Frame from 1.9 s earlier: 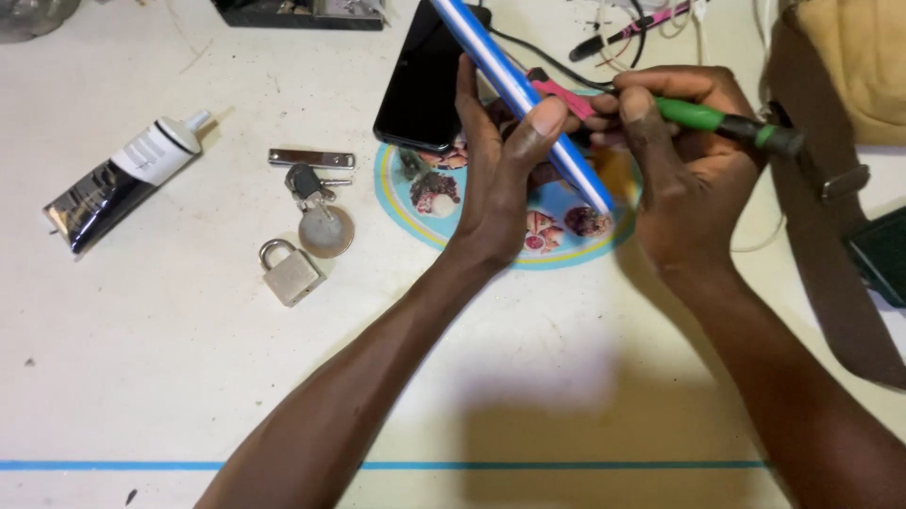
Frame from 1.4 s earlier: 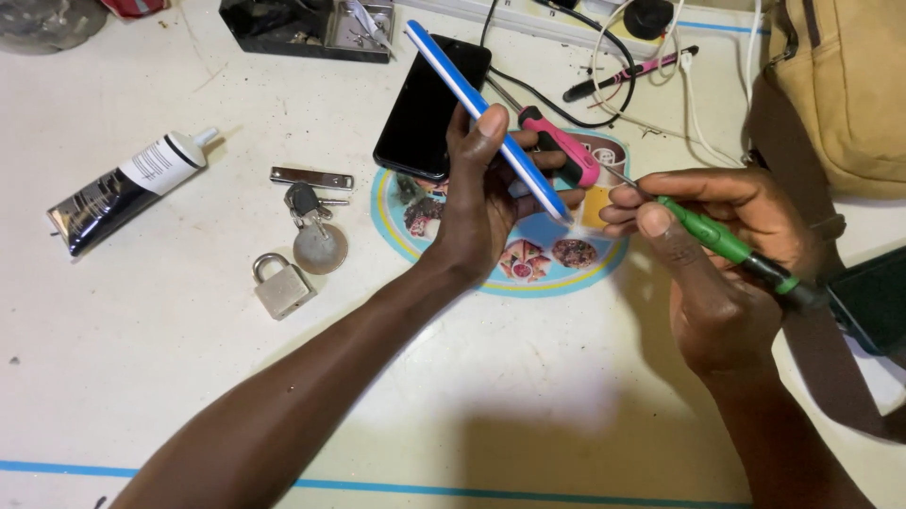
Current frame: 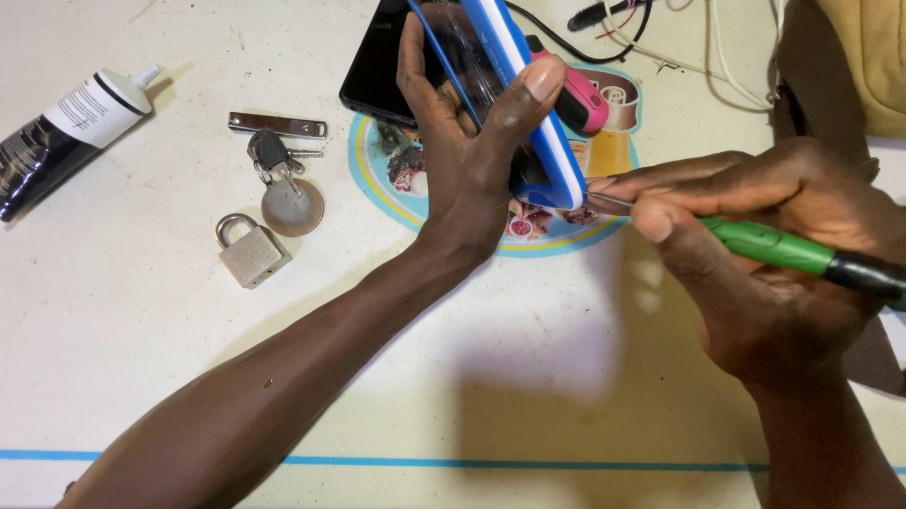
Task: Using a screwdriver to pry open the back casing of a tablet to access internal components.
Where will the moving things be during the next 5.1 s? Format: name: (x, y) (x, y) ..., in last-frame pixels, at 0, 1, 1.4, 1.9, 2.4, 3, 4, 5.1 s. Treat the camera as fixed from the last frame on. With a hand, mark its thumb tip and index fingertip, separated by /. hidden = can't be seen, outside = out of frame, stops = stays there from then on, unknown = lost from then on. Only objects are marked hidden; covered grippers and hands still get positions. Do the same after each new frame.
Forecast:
blue tablet: (503, 85) (478, 73) (482, 77) (514, 78) (550, 82) (564, 85) (615, 107) (561, 76)
green and black screwdriver: (772, 246) (643, 282) (740, 237) (741, 217) (798, 239) (789, 239) (751, 247) (740, 289)
left hand: (540, 79)/(421, 9) (553, 59)/outside (559, 64)/outside (595, 147)/outside (635, 152)/outside (635, 165)/outside (649, 202)/outside (549, 18)/(594, 96)
right hand: (642, 195)/(667, 204) (592, 191)/(620, 206) (646, 221)/(616, 170) (621, 210)/(621, 203) (686, 160)/(688, 182) (674, 162)/(669, 171) (658, 164)/(713, 160) (656, 209)/(675, 203)

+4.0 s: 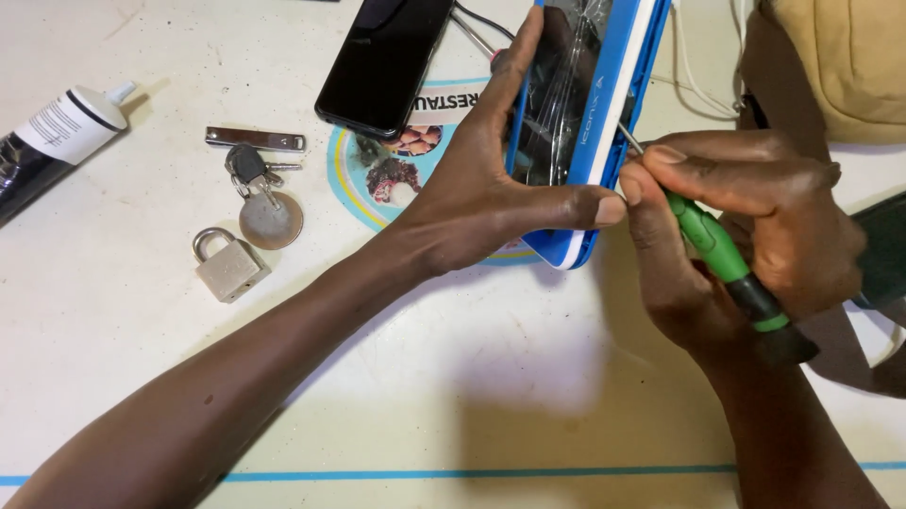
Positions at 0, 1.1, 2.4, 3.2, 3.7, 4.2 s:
blue tablet: (583, 113) (525, 83) (552, 88) (526, 77) (490, 84) (490, 90)
green and black screwdriver: (715, 247) (705, 288) (673, 260) (710, 228) (791, 171) (785, 184)
left hand: (617, 205)/(537, 8) (508, 28)/(560, 103) (524, 64)/(543, 52) (468, 35)/(484, 8) (450, 4)/outside (452, 12)/outside
right hand: (626, 168)/(676, 164) (624, 212)/(642, 206) (616, 164)/(646, 177) (621, 154)/(646, 157) (674, 145)/(710, 148) (657, 149)/(684, 170)

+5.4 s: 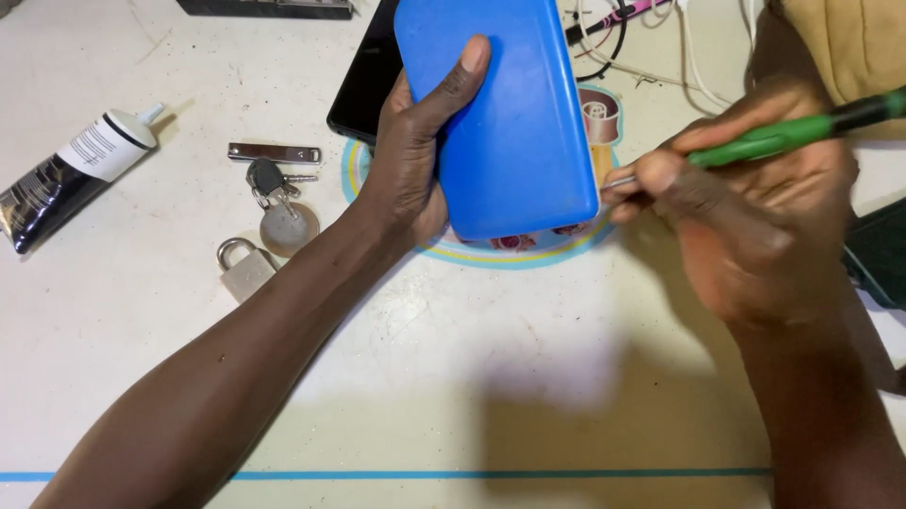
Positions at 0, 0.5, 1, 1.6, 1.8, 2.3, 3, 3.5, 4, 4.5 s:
blue tablet: (503, 106) (517, 112) (509, 111) (502, 108) (503, 108) (506, 103) (512, 116) (512, 121) (541, 102) (560, 120)
green and black screwdriver: (772, 140) (788, 144) (771, 154) (708, 151) (731, 155) (768, 188) (765, 185) (712, 166) (780, 166) (809, 174)
left hand: (471, 55)/(469, 21) (489, 60)/(489, 28) (476, 52)/(474, 20) (474, 55)/(461, 25) (475, 56)/(452, 25) (479, 47)/(464, 21) (490, 57)/(490, 26) (492, 65)/(486, 28) (598, 162)/(447, 22) (626, 209)/(505, 22)
right hand: (647, 162)/(693, 147) (672, 145)/(722, 135) (638, 162)/(683, 156) (624, 171)/(648, 160) (617, 165)/(657, 160) (611, 159)/(667, 161) (630, 165)/(697, 164) (627, 174)/(651, 164) (636, 145)/(693, 144) (669, 148)/(725, 143)

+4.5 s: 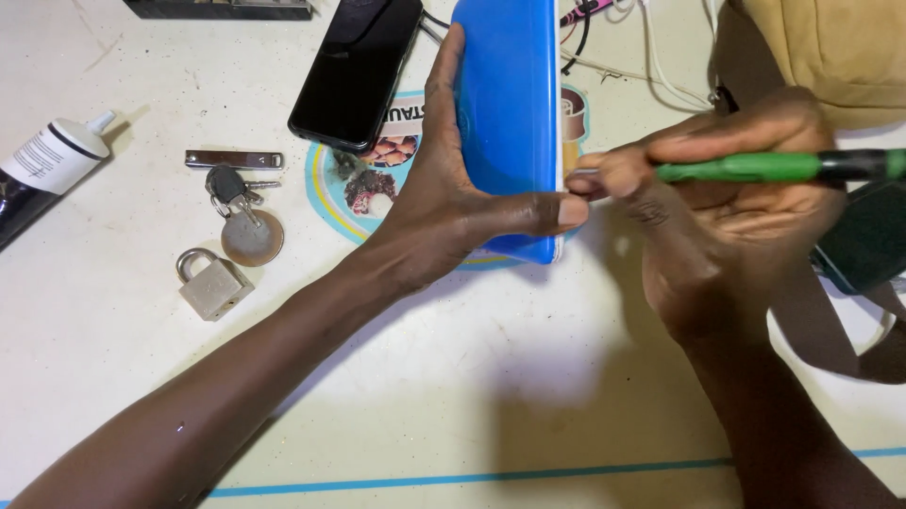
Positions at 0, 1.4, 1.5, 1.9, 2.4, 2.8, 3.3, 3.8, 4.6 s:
blue tablet: (510, 120) (514, 105) (512, 106) (543, 112) (536, 116) (526, 106) (539, 119) (560, 142) (561, 135)
green and black screwdriver: (750, 167) (689, 147) (688, 143) (798, 126) (785, 144) (766, 177) (762, 144) (839, 112) (788, 111)
left hand: (573, 208)/(454, 23) (585, 228)/(428, 0) (591, 228)/(434, 6) (593, 244)/(470, 16) (594, 245)/(461, 19) (582, 244)/(456, 35) (585, 248)/(480, 34) (588, 267)/(514, 61) (580, 270)/(522, 74)
right hand: (618, 145)/(671, 138) (605, 157)/(642, 144) (610, 150)/(646, 141) (683, 105)/(722, 109) (655, 117)/(705, 129) (634, 117)/(689, 147) (630, 115)/(690, 129) (725, 67)/(784, 81) (709, 77)/(715, 101)

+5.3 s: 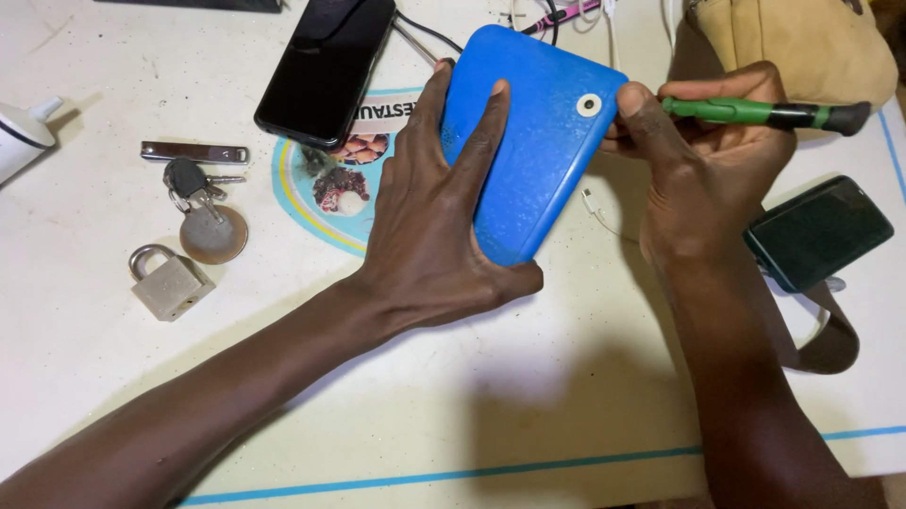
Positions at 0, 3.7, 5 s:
blue tablet: (527, 139) (505, 122) (506, 114)
green and black screwdriver: (729, 110) (759, 112) (706, 93)
left hand: (530, 275)/(500, 79) (529, 223)/(476, 86) (497, 228)/(499, 88)
right hand: (629, 85)/(679, 95) (828, 78)/(747, 70) (672, 57)/(640, 84)

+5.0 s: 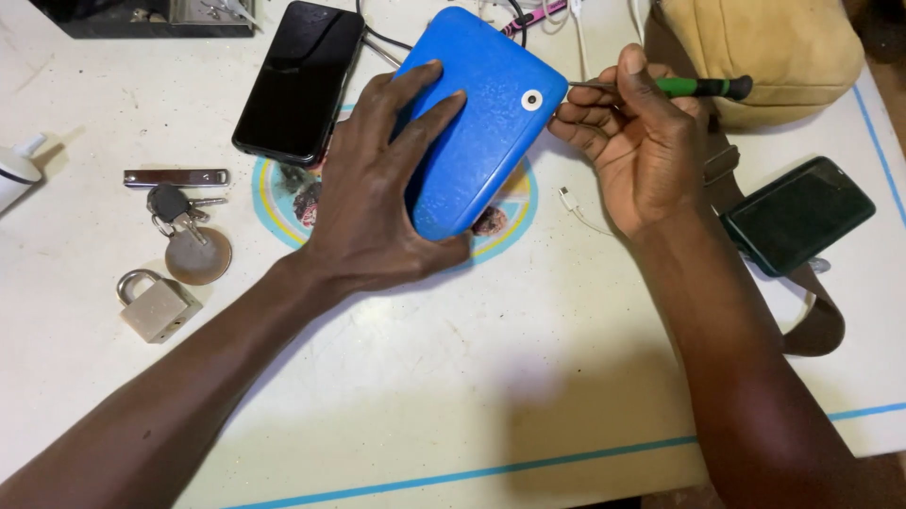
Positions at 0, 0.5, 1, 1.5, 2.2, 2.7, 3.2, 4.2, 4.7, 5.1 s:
blue tablet: (470, 120) (472, 128) (482, 128) (490, 119) (495, 122) (485, 118) (494, 121) (496, 125) (469, 111) (463, 133)
green and black screwdriver: (665, 86) (675, 80) (681, 71) (718, 63) (717, 61) (722, 70) (734, 64) (732, 58) (581, 161) (607, 154)
left hand: (472, 232)/(459, 95) (463, 246)/(470, 110) (465, 235)/(475, 111) (468, 228)/(485, 117) (478, 234)/(493, 133) (470, 243)/(489, 131) (469, 246)/(493, 128) (473, 242)/(492, 131) (484, 215)/(451, 80) (424, 100)/(404, 53)
right hand: (628, 53)/(601, 81) (601, 64)/(619, 84) (647, 41)/(621, 82) (673, 38)/(646, 72) (666, 42)/(655, 71) (653, 46)/(659, 67) (685, 32)/(662, 68) (686, 35)/(655, 56) (521, 121)/(499, 142) (535, 128)/(540, 145)

